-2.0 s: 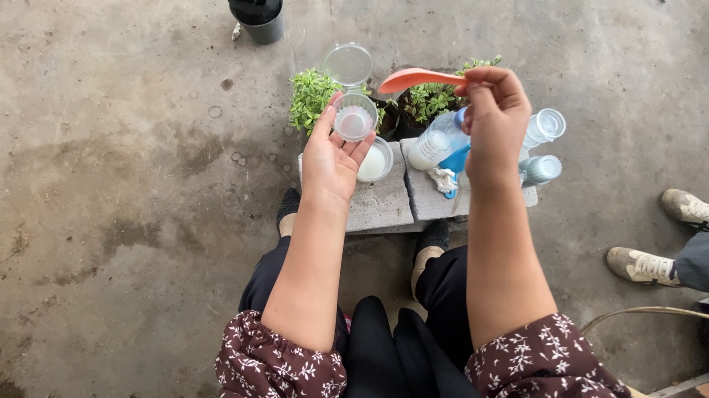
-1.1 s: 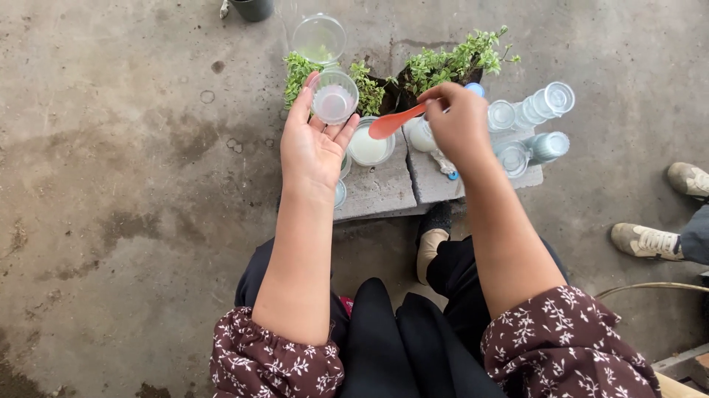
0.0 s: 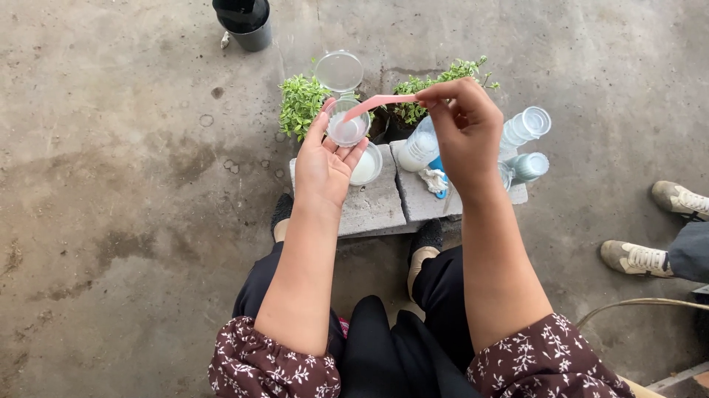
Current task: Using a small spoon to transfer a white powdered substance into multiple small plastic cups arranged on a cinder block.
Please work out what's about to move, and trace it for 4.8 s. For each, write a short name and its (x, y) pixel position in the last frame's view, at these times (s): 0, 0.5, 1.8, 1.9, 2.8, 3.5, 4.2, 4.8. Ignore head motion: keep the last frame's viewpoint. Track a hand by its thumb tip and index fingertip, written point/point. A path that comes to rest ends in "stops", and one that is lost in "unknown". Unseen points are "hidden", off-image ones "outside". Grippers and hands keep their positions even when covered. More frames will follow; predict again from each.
small clear plastic cup with hinged lid: (347, 123) (347, 121) (345, 125) (342, 122) (331, 121) (345, 124) (345, 126) (331, 121)
orange plastic spoon: (379, 101) (382, 93) (386, 96) (395, 92) (376, 151) (395, 86) (392, 93) (364, 164)
left hand: (324, 115)/(328, 103) (324, 115)/(330, 102) (322, 117)/(326, 107) (320, 115)/(324, 105) (307, 113)/(310, 102) (322, 118)/(327, 104) (323, 118)/(326, 107) (307, 114)/(311, 103)
right hand: (433, 93)/(419, 95) (433, 91)/(427, 92) (435, 94)/(427, 93) (445, 92)/(436, 86) (398, 134)/(389, 137) (456, 81)/(442, 77) (448, 91)/(436, 85) (377, 152)/(370, 154)

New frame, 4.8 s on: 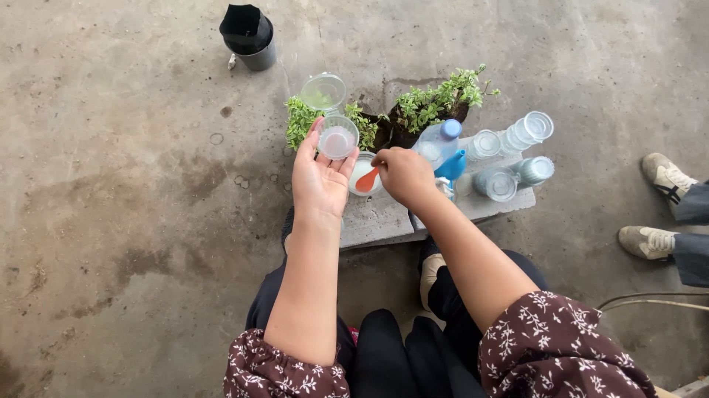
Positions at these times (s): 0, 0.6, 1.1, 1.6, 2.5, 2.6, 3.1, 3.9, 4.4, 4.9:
small clear plastic cup with hinged lid: (337, 137) (341, 139) (354, 141) (351, 140) (333, 136) (331, 136) (345, 136) (347, 137) (339, 137) (331, 135)
orange plastic spoon: (371, 176) (412, 116) (390, 114) (389, 110) (373, 172) (380, 160) (387, 105) (387, 110) (412, 109) (369, 169)
left hand: (314, 132)/(317, 121) (319, 135)/(322, 122) (331, 135)/(335, 121) (329, 135)/(333, 122) (311, 131)/(313, 118) (308, 131)/(310, 118) (323, 132)/(326, 120) (326, 132)/(329, 119) (316, 132)/(319, 120) (308, 130)/(311, 118)
right hand: (383, 164)/(376, 166) (462, 104)/(448, 97) (433, 110)/(424, 107) (438, 108)/(428, 104) (387, 157)/(380, 158) (402, 142)/(392, 144) (441, 96)/(425, 88) (437, 105)/(425, 104) (460, 109)/(447, 98) (382, 157)/(373, 159)

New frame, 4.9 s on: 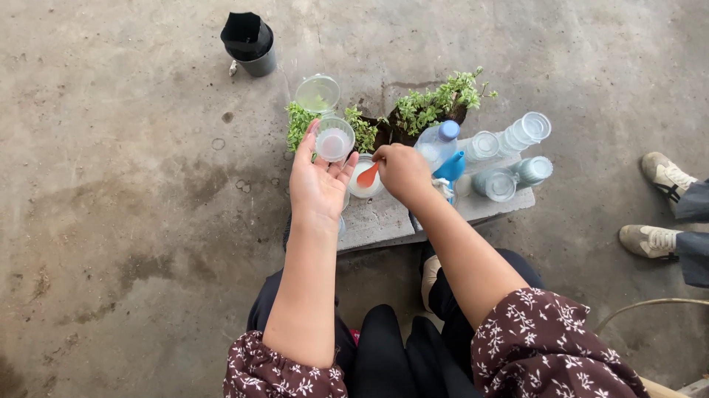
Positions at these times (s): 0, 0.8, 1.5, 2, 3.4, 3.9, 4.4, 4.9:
small clear plastic cup with hinged lid: (333, 139) (351, 144) (353, 138) (342, 138) stops
orange plastic spoon: (371, 172) (385, 118) (395, 108) (379, 151) (397, 105) (367, 177) (399, 110) (368, 112)
left hand: (311, 134)/(314, 123) (329, 142)/(332, 128) (332, 137)/(334, 123) (320, 136)/(322, 123) stops
right hand: (383, 160)/(375, 162) (429, 114)/(418, 111) (443, 106)/(431, 101) (397, 139)/(388, 140) (451, 106)/(434, 98) (378, 163)/(371, 165) (448, 95)/(434, 90) (411, 104)/(401, 109)

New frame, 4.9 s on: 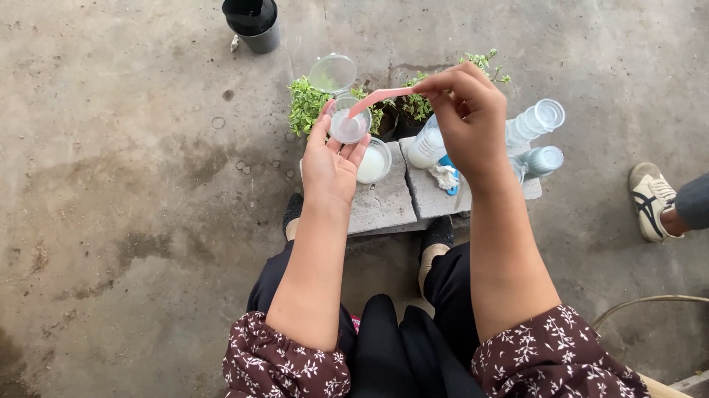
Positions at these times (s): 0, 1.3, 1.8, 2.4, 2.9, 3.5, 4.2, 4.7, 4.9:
orange plastic spoon: (380, 95) (392, 90) (394, 131) (403, 131) (403, 95) (389, 98) (392, 103) stops
left hand: (325, 118)/(329, 105) (332, 122)/(334, 110) (319, 120)/(322, 108) (316, 122)/(318, 108) (336, 124)/(340, 112) stops
right hand: (428, 87)/(417, 92) (441, 88)/(434, 87) (422, 116)/(407, 116) (435, 113)/(421, 113) (457, 83)/(444, 80) (442, 93)/(432, 96) stops

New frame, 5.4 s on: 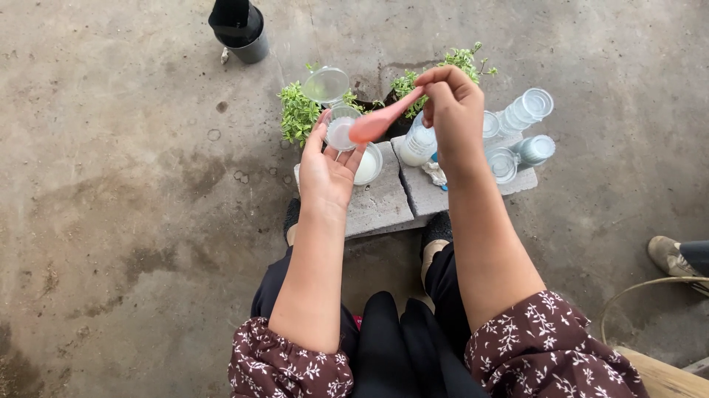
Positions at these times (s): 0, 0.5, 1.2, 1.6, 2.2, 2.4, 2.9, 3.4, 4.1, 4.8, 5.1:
small clear plastic cup with hinged lid: (343, 129) (345, 127) (337, 130) (320, 134) (319, 137) (318, 138) (325, 138) (355, 133) (357, 134) (348, 135) (327, 133)
orange plastic spoon: (388, 115) (385, 103) (368, 116) (386, 133) (368, 159) (366, 161) (385, 113) (389, 89) (391, 110) (391, 112) (404, 102)
left hand: (323, 125)/(325, 113) (323, 124)/(326, 113) (314, 126)/(317, 116) (295, 130)/(299, 118) (296, 134)/(300, 122) (294, 134)/(299, 122) (303, 135)/(308, 123) (335, 131)/(338, 118) (336, 129)/(340, 116) (328, 131)/(331, 118) (306, 130)/(309, 117)
right hand: (429, 89)/(420, 87) (429, 85)/(422, 76) (403, 114)/(400, 99) (414, 123)/(412, 116) (372, 142)/(376, 143) (372, 146)/(376, 147) (418, 93)/(419, 102) (437, 68)/(444, 73) (424, 100)/(424, 97) (430, 94)/(427, 91) (439, 100)/(435, 86)

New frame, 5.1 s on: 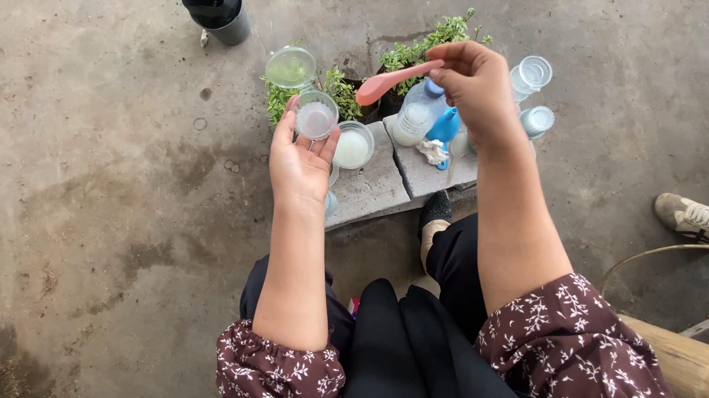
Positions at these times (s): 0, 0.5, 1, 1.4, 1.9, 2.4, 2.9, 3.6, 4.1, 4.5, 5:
small clear plastic cup with hinged lid: (315, 116) (309, 116) (311, 117) (300, 120) (330, 118) (330, 116) (302, 117) (304, 117) (318, 118) (327, 118) (327, 118)
orange plastic spoon: (394, 77) (361, 131) (361, 141) (361, 108) (355, 89) (356, 88) (372, 90) (360, 125) (371, 70) (354, 83) (360, 89)
left hand: (291, 114)/(294, 100) (282, 113)/(284, 100) (286, 114)/(288, 102) (276, 120)/(277, 109) (307, 114)/(308, 101) (308, 112)/(310, 99) (279, 118)/(280, 104) (279, 116)/(280, 104) (294, 116)/(298, 105) (303, 114)/(307, 103) (304, 115)/(308, 103)
right hand: (433, 74)/(427, 58) (371, 109)/(373, 107) (368, 121)/(369, 121) (391, 82)/(391, 87) (393, 68)/(394, 72) (403, 78)/(397, 77) (410, 82)/(409, 81) (382, 104)/(382, 104) (423, 49)/(423, 53) (398, 78)/(396, 74) (402, 73)/(397, 74)

